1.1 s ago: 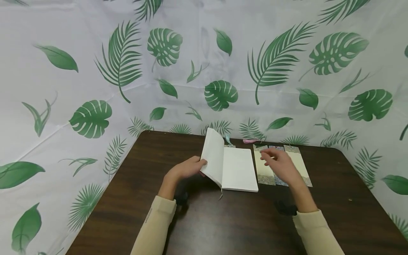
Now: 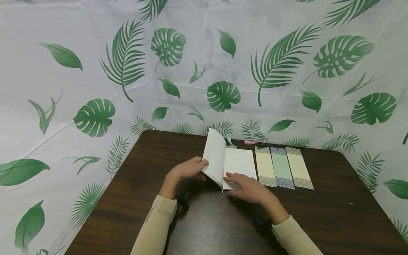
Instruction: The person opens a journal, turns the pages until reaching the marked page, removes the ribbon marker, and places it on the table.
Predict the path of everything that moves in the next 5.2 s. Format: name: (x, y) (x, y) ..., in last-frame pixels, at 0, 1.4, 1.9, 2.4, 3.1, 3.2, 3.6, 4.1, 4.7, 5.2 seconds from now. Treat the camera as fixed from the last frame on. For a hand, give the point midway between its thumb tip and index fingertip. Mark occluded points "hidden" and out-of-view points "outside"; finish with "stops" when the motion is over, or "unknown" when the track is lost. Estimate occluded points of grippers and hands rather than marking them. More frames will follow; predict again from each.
right hand: (228, 185) (240, 182) (246, 162) (225, 178) (220, 182) (221, 182) (228, 178) (237, 184) (238, 185) (244, 186)

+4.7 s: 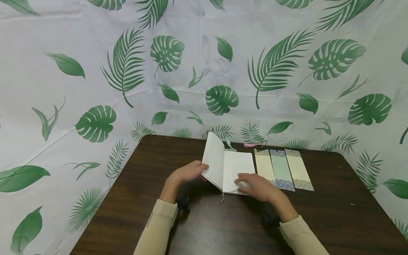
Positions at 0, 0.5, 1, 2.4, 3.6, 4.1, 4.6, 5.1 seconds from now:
left hand: (212, 170) (212, 170) (212, 170) (210, 151) (211, 158) stops
right hand: (239, 187) (244, 188) (247, 165) (222, 183) (237, 186) (238, 185) (242, 185) (244, 169)

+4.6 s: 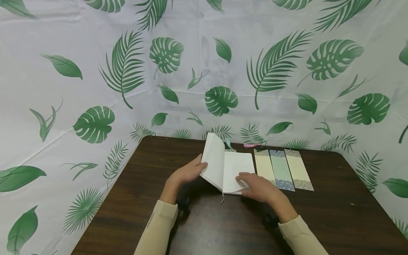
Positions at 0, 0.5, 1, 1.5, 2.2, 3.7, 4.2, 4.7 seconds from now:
right hand: (241, 186) (243, 170) (234, 175) (222, 178) (222, 182) (236, 186) (243, 189) (245, 190)

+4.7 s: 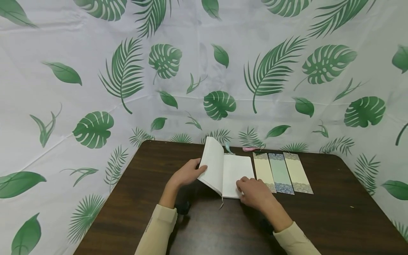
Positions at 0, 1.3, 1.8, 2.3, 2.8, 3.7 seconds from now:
right hand: (244, 193) (224, 182) (218, 188) (216, 193) (229, 177) (236, 167)

